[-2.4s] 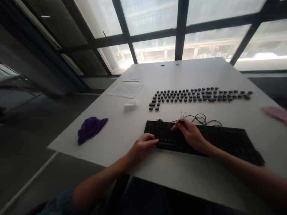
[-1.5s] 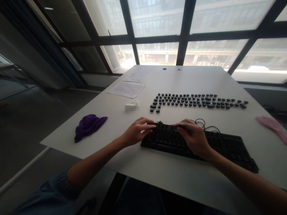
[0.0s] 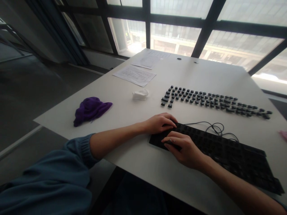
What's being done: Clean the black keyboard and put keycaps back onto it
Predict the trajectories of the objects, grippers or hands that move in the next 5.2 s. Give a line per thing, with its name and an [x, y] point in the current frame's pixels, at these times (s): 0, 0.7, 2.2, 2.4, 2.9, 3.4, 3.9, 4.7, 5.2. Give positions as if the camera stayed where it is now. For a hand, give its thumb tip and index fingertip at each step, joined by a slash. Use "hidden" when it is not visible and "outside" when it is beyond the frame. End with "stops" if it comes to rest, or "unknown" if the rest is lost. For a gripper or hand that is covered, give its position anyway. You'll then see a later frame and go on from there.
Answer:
wire keycap puller with black handle: [173, 143] [173, 139] [177, 141] [181, 135] [191, 123] [187, 125] [187, 123] stops
black keycap: hidden hidden hidden [168, 141] [177, 124] [174, 120] [175, 120] [174, 116] [177, 104]
left hand: [172, 127]/[177, 130] [172, 127]/[177, 130] [174, 131]/[179, 130] [175, 132]/[180, 130] [177, 124]/[178, 120] [174, 125]/[177, 117] [177, 123]/[177, 120] [176, 118]/[172, 117] [176, 105]/[177, 105]
right hand: [166, 145]/[161, 145] [167, 142]/[167, 145] [168, 143]/[166, 147] [171, 138]/[169, 141] [184, 122]/[181, 123] [179, 124]/[177, 122] [180, 123]/[177, 127] [183, 121]/[180, 120] [182, 120]/[178, 122]

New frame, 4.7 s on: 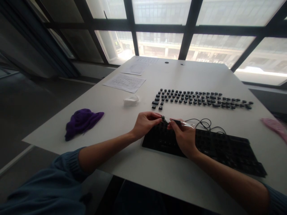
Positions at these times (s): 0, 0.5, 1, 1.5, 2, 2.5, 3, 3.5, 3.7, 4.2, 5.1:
wire keycap puller with black handle: [177, 122] [176, 123] [175, 123] [178, 122] [167, 130] [166, 128] [166, 134] [163, 138] [166, 135] [169, 133] [175, 126]
black keycap: [163, 118] [166, 106] [166, 109] stops
left hand: [164, 120]/[161, 119] [165, 107]/[166, 107] [165, 110]/[167, 105] [163, 111]/[165, 111] [163, 126]/[165, 127] [163, 126]/[165, 127] [162, 126]/[166, 127] [163, 125]/[166, 127] [163, 127]/[167, 130] [166, 133]/[165, 136] [166, 130]/[169, 130]
right hand: [171, 121]/[169, 121] [169, 121]/[168, 123] [169, 121]/[168, 125] [172, 122]/[170, 124] [163, 133]/[165, 138] [163, 131]/[165, 136] [162, 137]/[165, 142] [160, 141]/[163, 147] [162, 138]/[162, 142] [164, 136]/[164, 141] [169, 127]/[166, 129]

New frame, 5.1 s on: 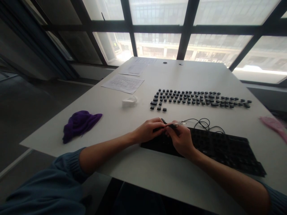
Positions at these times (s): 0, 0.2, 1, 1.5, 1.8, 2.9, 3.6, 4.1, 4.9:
wire keycap puller with black handle: [173, 127] [173, 127] [174, 127] [174, 125] [174, 125] [171, 130] [169, 130] [167, 136] [171, 135]
black keycap: [163, 127] [163, 127] [159, 109] [166, 102] [165, 104] stops
left hand: [165, 131]/[167, 130] [165, 130]/[167, 129] [159, 112]/[160, 108] [166, 103]/[167, 102] [165, 104]/[166, 104] [167, 125]/[167, 127] stops
right hand: [167, 127]/[165, 129] [168, 128]/[165, 129] [168, 129]/[164, 130] [167, 128]/[164, 130] [167, 128]/[163, 129] [165, 132]/[165, 136] [165, 133]/[167, 138] [164, 139]/[165, 145] [167, 136]/[167, 141]

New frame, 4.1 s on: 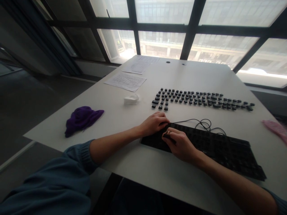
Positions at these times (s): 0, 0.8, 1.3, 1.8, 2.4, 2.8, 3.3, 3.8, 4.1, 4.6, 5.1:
wire keycap puller with black handle: [168, 135] [172, 134] [182, 121] [180, 124] [180, 126] [178, 126] [177, 126] [185, 120] [185, 127] [177, 132] [174, 131]
black keycap: hidden [165, 139] [172, 124] [170, 127] [169, 122] [173, 101] [171, 104] stops
left hand: [167, 124]/[169, 125] [167, 124]/[169, 125] [171, 127]/[174, 123] [171, 129]/[171, 128] [169, 123]/[170, 120] [171, 103]/[175, 100] [170, 105]/[175, 101] [174, 110]/[176, 108] [170, 129]/[172, 125] [169, 131]/[170, 127] [168, 130]/[169, 129]
right hand: [164, 138]/[165, 144] [167, 135]/[167, 140] [177, 121]/[174, 124] [174, 125]/[171, 127] [173, 128]/[169, 127] [173, 127]/[169, 127] [172, 127]/[168, 128] [178, 121]/[175, 123] [179, 128]/[176, 131] [173, 134]/[172, 134] [169, 134]/[169, 137]

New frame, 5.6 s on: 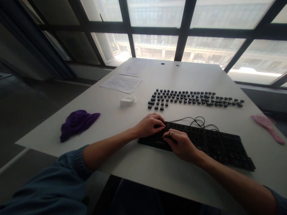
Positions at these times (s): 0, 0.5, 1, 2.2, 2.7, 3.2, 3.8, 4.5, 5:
wire keycap puller with black handle: [170, 137] [175, 130] [179, 126] [171, 142] [170, 143] [189, 120] [253, 116] [251, 117] [226, 121]
black keycap: hidden [166, 136] [168, 131] [165, 107] [170, 103] [173, 104] stops
left hand: [164, 129]/[166, 129] [164, 128]/[165, 129] [168, 134]/[170, 129] [167, 110]/[166, 106] [170, 106]/[172, 103] [173, 104]/[172, 103] [170, 137]/[171, 134] [168, 142]/[170, 138] [168, 140]/[171, 140]
right hand: [166, 139]/[164, 142] [169, 133]/[168, 134] [172, 127]/[171, 127] [168, 141]/[163, 142] [170, 140]/[161, 143] [183, 120]/[180, 119] [245, 111]/[241, 112] [242, 113]/[238, 114] [218, 120]/[215, 120]

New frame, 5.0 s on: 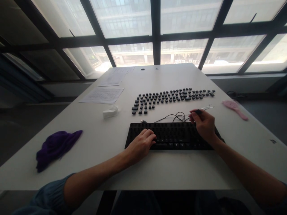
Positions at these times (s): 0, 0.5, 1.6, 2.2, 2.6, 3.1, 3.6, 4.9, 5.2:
black keycap: [153, 107] [153, 107] [156, 106] [157, 106] stops
left hand: [154, 141]/[157, 140] [153, 141]/[157, 140] [156, 105]/[157, 105] [157, 105]/[156, 104] [157, 104]/[158, 104] [159, 107]/[161, 106] [158, 105]/[160, 105] [158, 104]/[159, 102] [163, 123]/[164, 121]

